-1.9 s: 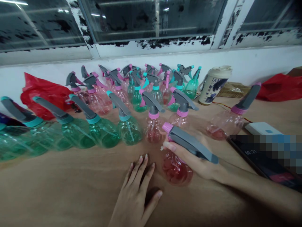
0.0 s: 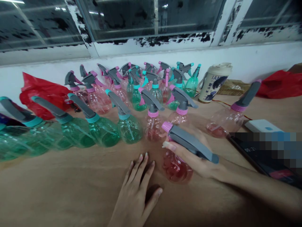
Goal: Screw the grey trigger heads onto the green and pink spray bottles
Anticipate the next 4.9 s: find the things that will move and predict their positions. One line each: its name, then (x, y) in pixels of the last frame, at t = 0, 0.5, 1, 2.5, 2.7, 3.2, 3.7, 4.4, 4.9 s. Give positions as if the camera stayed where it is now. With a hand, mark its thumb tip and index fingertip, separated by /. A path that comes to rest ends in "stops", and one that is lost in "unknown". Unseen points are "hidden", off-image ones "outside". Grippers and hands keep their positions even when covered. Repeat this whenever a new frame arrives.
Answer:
dark pink spray bottle with grey trigger: (179, 153) (179, 153) (178, 153) (182, 160) (187, 160) (219, 132) (206, 116) (205, 113) (205, 113)
light pink spray bottle with grey trigger: (229, 115) (229, 115) (229, 115) (229, 115) (229, 115) (229, 115) (229, 115) (229, 115) (259, 105)
left hand: (157, 185)/(155, 162) (156, 186)/(155, 163) (156, 187)/(155, 163) (158, 186)/(155, 163) (158, 184)/(154, 162) (156, 184)/(157, 163) (155, 183)/(161, 165) (169, 186)/(171, 163) (173, 180)/(178, 160)
right hand: (164, 146)/(169, 149) (164, 147)/(163, 140) (165, 146)/(165, 147) (180, 169)/(182, 145) (191, 165)/(190, 151) (226, 132)/(222, 123) (211, 113)/(210, 112) (243, 114)/(243, 116) (229, 103)/(230, 104)

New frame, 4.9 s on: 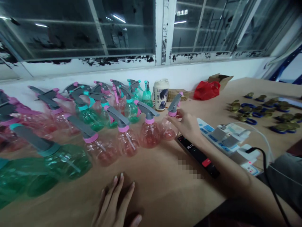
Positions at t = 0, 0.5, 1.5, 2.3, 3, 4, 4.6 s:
light pink spray bottle with grey trigger: (170, 120) (165, 148) (120, 195) (98, 197) (94, 195) (96, 190) (97, 190)
right hand: (167, 116)/(171, 115) (167, 149)/(169, 148) (76, 210)/(77, 192) (76, 195)/(76, 191) (69, 196)/(74, 190) (75, 189)/(73, 189) (77, 188)/(81, 189)

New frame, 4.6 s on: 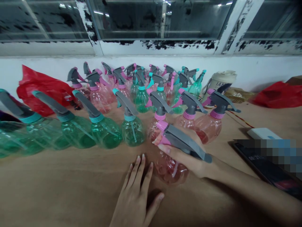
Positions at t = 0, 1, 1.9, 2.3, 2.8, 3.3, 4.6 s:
right hand: (162, 148)/(163, 151) (160, 149)/(154, 141) (160, 146)/(161, 148) (159, 151)/(156, 137) (160, 149)/(161, 148) (160, 148)/(157, 147) (161, 150)/(155, 138)

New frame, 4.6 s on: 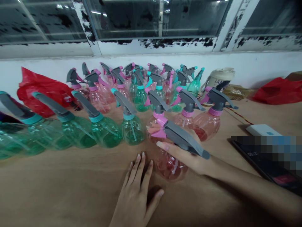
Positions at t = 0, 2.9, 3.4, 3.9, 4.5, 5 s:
light pink spray bottle with grey trigger: (173, 153) (233, 113) (234, 117) stops
right hand: (159, 148)/(153, 136) (235, 107)/(231, 107) (261, 134)/(265, 118) (134, 190)/(128, 179) outside/(31, 217) (60, 219)/(63, 203)

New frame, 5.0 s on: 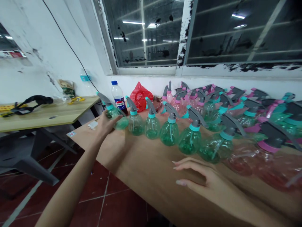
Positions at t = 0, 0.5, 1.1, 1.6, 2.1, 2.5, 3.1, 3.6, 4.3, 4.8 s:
green spray bottle with grey trigger: (116, 115) (197, 158) outside outside outside outside outside outside outside outside
left hand: (117, 113)/(113, 110) (208, 181)/(189, 148) outside outside outside/(278, 206) (256, 212)/(267, 189) (254, 210)/(260, 187) (255, 210)/(257, 187) (254, 209)/(256, 185) (257, 211)/(255, 185)
right hand: (180, 183)/(176, 173) (247, 207)/(237, 173) outside outside outside outside outside outside outside outside

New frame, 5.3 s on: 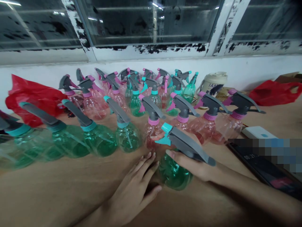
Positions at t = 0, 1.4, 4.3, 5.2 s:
right hand: (170, 153)/(158, 144) (171, 154)/(162, 148) (158, 156)/(161, 152) (160, 156)/(154, 134)

